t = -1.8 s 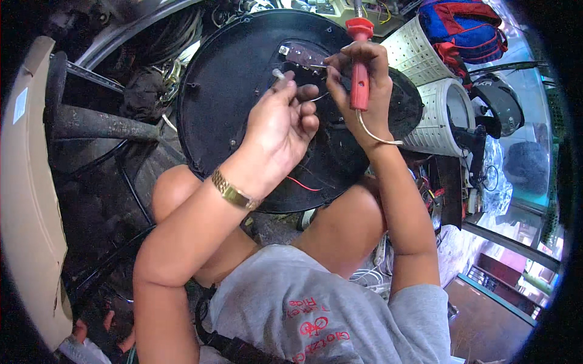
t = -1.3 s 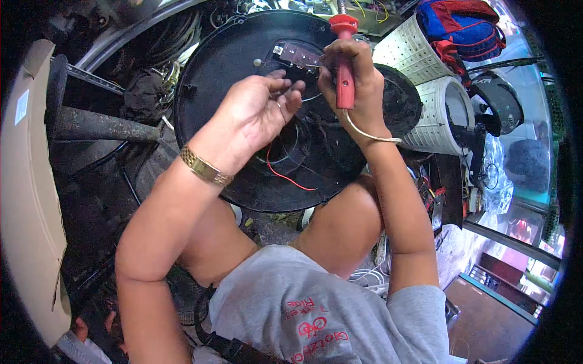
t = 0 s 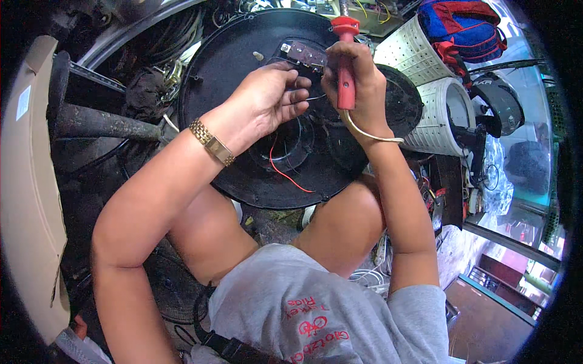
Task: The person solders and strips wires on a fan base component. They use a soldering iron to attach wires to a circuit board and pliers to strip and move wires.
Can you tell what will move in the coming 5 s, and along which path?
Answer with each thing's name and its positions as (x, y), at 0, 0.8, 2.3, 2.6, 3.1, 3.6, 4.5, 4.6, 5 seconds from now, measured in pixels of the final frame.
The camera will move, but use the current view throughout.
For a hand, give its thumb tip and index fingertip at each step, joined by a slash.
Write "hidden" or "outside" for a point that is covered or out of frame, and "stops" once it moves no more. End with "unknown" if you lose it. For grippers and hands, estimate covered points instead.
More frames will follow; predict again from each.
red-handled soldering iron: (345, 56) (374, 58) (369, 54) (357, 52) (346, 51) (341, 52) (338, 55) stops
left hand: (294, 70)/(298, 68) (296, 63)/(304, 76) (307, 68)/(305, 75) (300, 74)/(302, 72) (300, 75)/(299, 67) (302, 75)/(301, 68) (304, 75)/(302, 70) (304, 75)/(304, 70) (299, 73)/(302, 67)
right hand: (327, 76)/(331, 48) (339, 73)/(360, 53) (334, 73)/(358, 50) (330, 69)/(347, 47) (326, 74)/(333, 48) (325, 75)/(328, 47) (324, 79)/(323, 53) (324, 79)/(322, 53) (326, 74)/(324, 47)

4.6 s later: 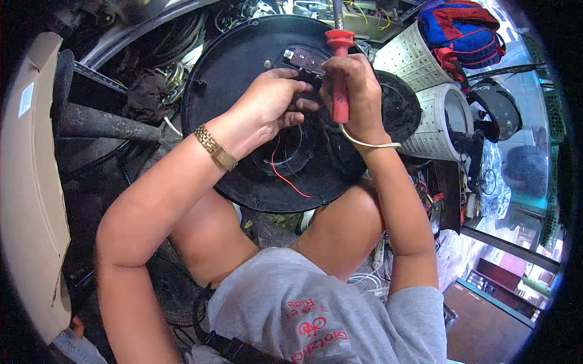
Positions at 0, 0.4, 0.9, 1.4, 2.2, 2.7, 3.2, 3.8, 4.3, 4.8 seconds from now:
left hand: (306, 81)/(306, 76) (301, 79)/(304, 74) (302, 73)/(309, 76) (308, 69)/(317, 79) (301, 72)/(308, 77) (303, 73)/(311, 81) (296, 83)/(301, 74) (288, 69)/(299, 62) (290, 75)/(303, 64) (300, 73)/(299, 60)
right hand: (325, 86)/(325, 61) (328, 80)/(326, 54) (330, 83)/(331, 56) (327, 83)/(335, 58) (317, 90)/(331, 72) (321, 89)/(332, 71) (321, 88)/(331, 69) (323, 90)/(333, 69) (322, 92)/(332, 70) (315, 90)/(330, 75)

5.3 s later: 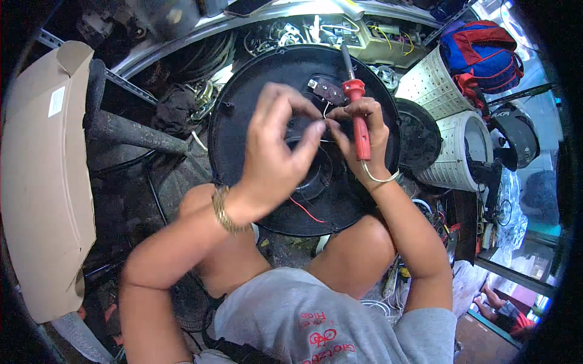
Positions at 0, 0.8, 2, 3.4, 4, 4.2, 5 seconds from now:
red-handled soldering iron: (356, 105) (355, 106) (495, 134) (354, 75) stops
white wire: (326, 118) (327, 120) (291, 140) (285, 147) (331, 161) stops
left hand: (318, 124)/(314, 109) (326, 107)/(334, 106) (273, 118)/(281, 114) (262, 126)/(274, 122) (309, 147)/(318, 135) (326, 142)/(329, 137) (329, 146)/(326, 137)
right hand: (331, 121)/(348, 110) (331, 122)/(347, 108) (484, 140)/(476, 121) (342, 105)/(350, 102) (351, 129)/(349, 118) (345, 124)/(340, 110) (351, 130)/(348, 116)

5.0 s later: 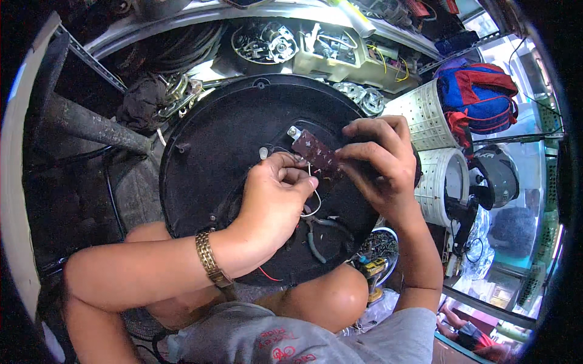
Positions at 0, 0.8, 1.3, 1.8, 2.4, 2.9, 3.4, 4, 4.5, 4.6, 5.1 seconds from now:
red-handled soldering iron: (344, 97) (344, 97) (344, 97) (344, 97) (344, 97) (344, 97) (344, 97) (344, 97) (344, 97) (344, 97) (354, 91)
white wire: (318, 198) (317, 200) (315, 196) (313, 194) (311, 193) (306, 190) (302, 191) (290, 165) stops
left hand: (315, 180)/(312, 168) (299, 180)/(305, 162) (301, 163)/(307, 163) (301, 165)/(304, 164) (301, 161)/(306, 160) (294, 161)/(301, 159) (294, 158)/(302, 153) (239, 199)/(243, 150) (163, 106)/(183, 69) (155, 103)/(174, 66) (147, 104)/(163, 70)
right hand: (344, 167)/(347, 152) (317, 179)/(318, 169) (325, 175)/(322, 162) (335, 183)/(328, 171) (329, 185)/(314, 164) (332, 187)/(325, 163) (325, 183)/(321, 159) (402, 196)/(405, 189) (352, 140)/(356, 134) (346, 107)/(353, 100) (357, 104)/(357, 100)

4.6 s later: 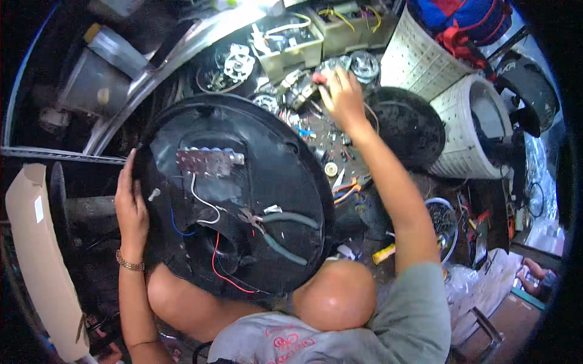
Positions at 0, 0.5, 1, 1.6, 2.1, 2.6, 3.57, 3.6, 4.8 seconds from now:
red-handled soldering iron: (320, 79) (331, 67) (360, 65) (486, 80) (208, 146) (195, 140) (179, 127) (183, 119) (317, 114)
blue solder spool: hidden hidden hidden (388, 139) (187, 224) (163, 217) (170, 229) (170, 226) (159, 226)
left hand: (134, 182)/(131, 152) (134, 182)/(130, 154) (139, 185)/(135, 152) (263, 235)/(294, 213) (173, 231)/(160, 181) (135, 229)/(107, 167) (172, 230)/(170, 219) (172, 224)/(173, 215) (212, 198)/(207, 192)
right hand: (324, 89)/(327, 78) (340, 78)/(339, 74) (310, 152)/(326, 143) (414, 144)/(432, 103) (187, 242)/(202, 188) (172, 228)/(184, 179) (160, 217)/(169, 186) (162, 209)/(175, 178) (336, 129)/(337, 100)

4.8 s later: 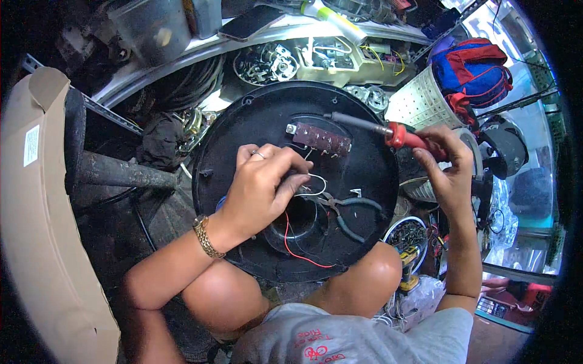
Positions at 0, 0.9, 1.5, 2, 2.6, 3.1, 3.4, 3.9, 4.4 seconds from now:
red-handled soldering iron: (405, 138) (347, 100) (333, 108) (355, 112) (406, 155) (394, 145) stops
left hand: (301, 181)/(301, 175) (304, 181)/(304, 174) (300, 174)/(300, 168) (300, 157)/(296, 156) (295, 151)/(290, 152) (294, 151)/(290, 150) (293, 151)/(288, 150) (297, 153)/(291, 148) (294, 149)/(290, 147)
right hand: (417, 151)/(422, 135) (324, 146)/(352, 117) (320, 146)/(349, 121) (350, 143)/(367, 126) (432, 171)/(425, 146) (421, 158)/(411, 138) stops

